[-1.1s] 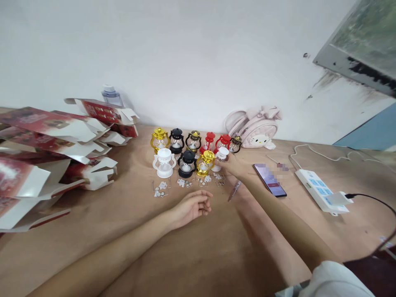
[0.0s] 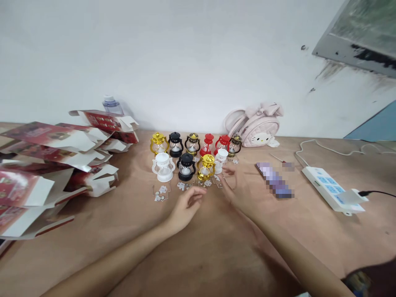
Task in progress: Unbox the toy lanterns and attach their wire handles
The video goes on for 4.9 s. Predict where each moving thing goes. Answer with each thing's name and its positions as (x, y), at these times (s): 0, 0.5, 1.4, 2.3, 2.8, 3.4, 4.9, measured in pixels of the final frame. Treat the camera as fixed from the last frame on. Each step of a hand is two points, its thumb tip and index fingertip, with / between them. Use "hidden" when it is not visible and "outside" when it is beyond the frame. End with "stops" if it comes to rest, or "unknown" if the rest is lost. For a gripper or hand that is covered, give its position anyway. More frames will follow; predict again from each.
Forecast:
white toy lantern: (220, 161) (220, 161) (220, 161) (220, 161) (220, 161) (220, 161) (213, 177)
left hand: (203, 202)/(205, 196) (161, 200)/(156, 191) (151, 209)/(156, 199) (167, 196)/(164, 183) (170, 192)/(169, 184) (180, 202)/(186, 201) (189, 220)/(194, 194)
right hand: (221, 178)/(223, 170) (217, 191)/(222, 178) (211, 200)/(207, 192) (221, 186)/(227, 177) (222, 182)/(227, 173) (223, 181)/(227, 172) (221, 190)/(223, 188)

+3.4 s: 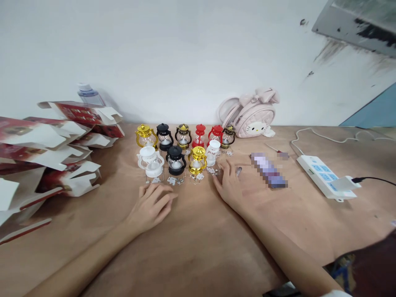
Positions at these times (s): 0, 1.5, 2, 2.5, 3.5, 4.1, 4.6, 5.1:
white toy lantern: (212, 153) (203, 171) (169, 215) (170, 208) (168, 202) stops
small button battery: hidden hidden hidden hidden hidden hidden (189, 194) (171, 202)
left hand: (169, 198)/(176, 197) (179, 217)/(183, 189) (176, 217)/(176, 196) (172, 204)/(168, 192) (172, 204)/(166, 187) (173, 204)/(167, 187) (171, 201)/(165, 186) (171, 201)/(160, 188)
right hand: (216, 174)/(220, 165) (211, 184)/(214, 182) (193, 208)/(187, 205) (214, 173)/(211, 166) (220, 171)/(217, 168) (220, 172)/(216, 170) (193, 194)/(189, 192) (178, 200)/(175, 207)

